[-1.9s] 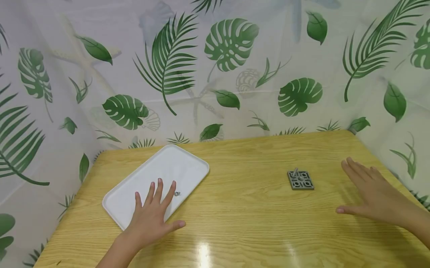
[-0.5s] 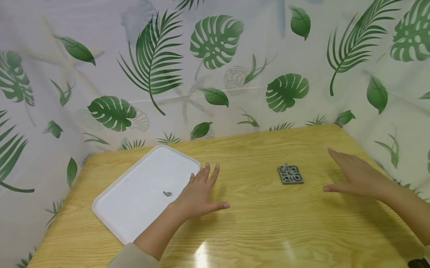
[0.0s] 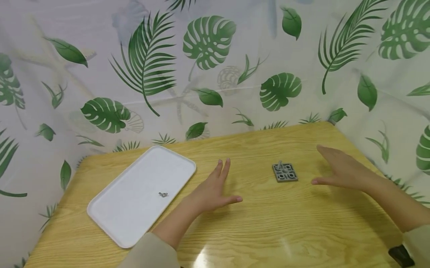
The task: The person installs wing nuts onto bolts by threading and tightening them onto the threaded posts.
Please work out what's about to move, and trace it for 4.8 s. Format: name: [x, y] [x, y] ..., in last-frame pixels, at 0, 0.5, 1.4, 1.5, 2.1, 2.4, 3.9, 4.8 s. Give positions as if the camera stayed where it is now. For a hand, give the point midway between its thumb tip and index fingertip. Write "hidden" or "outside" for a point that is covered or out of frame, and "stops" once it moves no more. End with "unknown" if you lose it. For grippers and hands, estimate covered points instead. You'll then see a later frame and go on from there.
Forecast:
square gray metal plate with bolt: [285, 173] [285, 173] [285, 173] [285, 173] [284, 171] [284, 172] [271, 176] [257, 185]
left hand: [240, 175] [250, 167] [265, 168] [266, 169] [278, 170] [279, 168] [269, 174] [257, 185]
right hand: [313, 161] [312, 159] [300, 166] [299, 167] [294, 168] [293, 169] [280, 173] [267, 181]

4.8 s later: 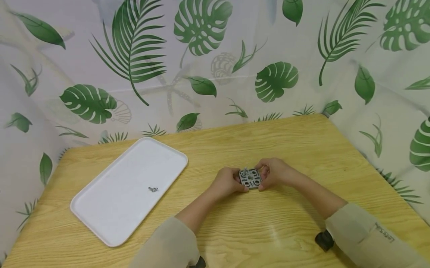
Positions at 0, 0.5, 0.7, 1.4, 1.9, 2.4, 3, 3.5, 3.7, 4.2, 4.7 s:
square gray metal plate with bolt: [250, 179] [242, 185] [240, 186] [232, 192] [229, 195] [226, 197] [224, 198] stops
left hand: [251, 179] [244, 184] [240, 184] [232, 189] [229, 191] [226, 193] [223, 193] [223, 194] [221, 193] [213, 189] [191, 180]
right hand: [260, 174] [255, 180] [252, 182] [245, 188] [242, 190] [239, 192] stops

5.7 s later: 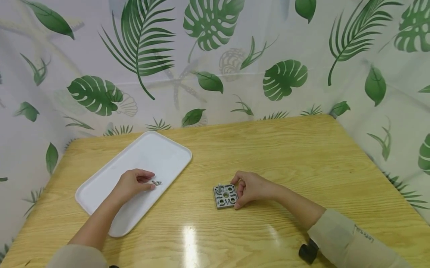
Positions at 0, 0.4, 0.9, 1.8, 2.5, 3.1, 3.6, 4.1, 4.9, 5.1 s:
small metal wing nut: [157, 182] [157, 182] [159, 181] [161, 176] [183, 175] [208, 177] [219, 181] [221, 182] stops
left hand: [167, 177] [170, 177] [170, 178] [172, 173] [192, 175] [214, 175] [224, 178] [226, 179] stops

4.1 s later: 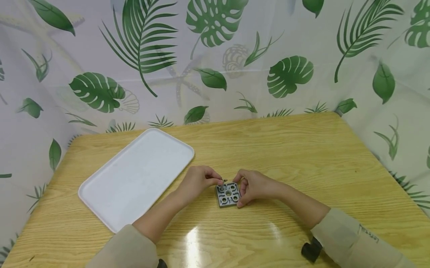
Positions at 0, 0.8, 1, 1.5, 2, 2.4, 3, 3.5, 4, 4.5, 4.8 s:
small metal wing nut: [224, 181] [224, 183] [225, 183] [223, 183] [222, 181] [221, 181] [221, 182] [221, 183] [215, 200] [208, 218] [208, 218]
left hand: [229, 178] [229, 179] [229, 180] [228, 179] [228, 176] [227, 175] [230, 177] [231, 177] [232, 176] [220, 180] [220, 201]

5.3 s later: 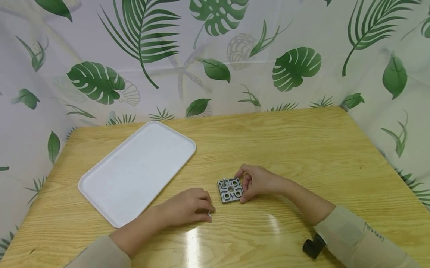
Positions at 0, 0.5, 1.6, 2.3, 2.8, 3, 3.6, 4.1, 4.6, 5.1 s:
small metal wing nut: [209, 214] [211, 198] [226, 178] stops
left hand: [220, 209] [217, 194] [230, 175] stops

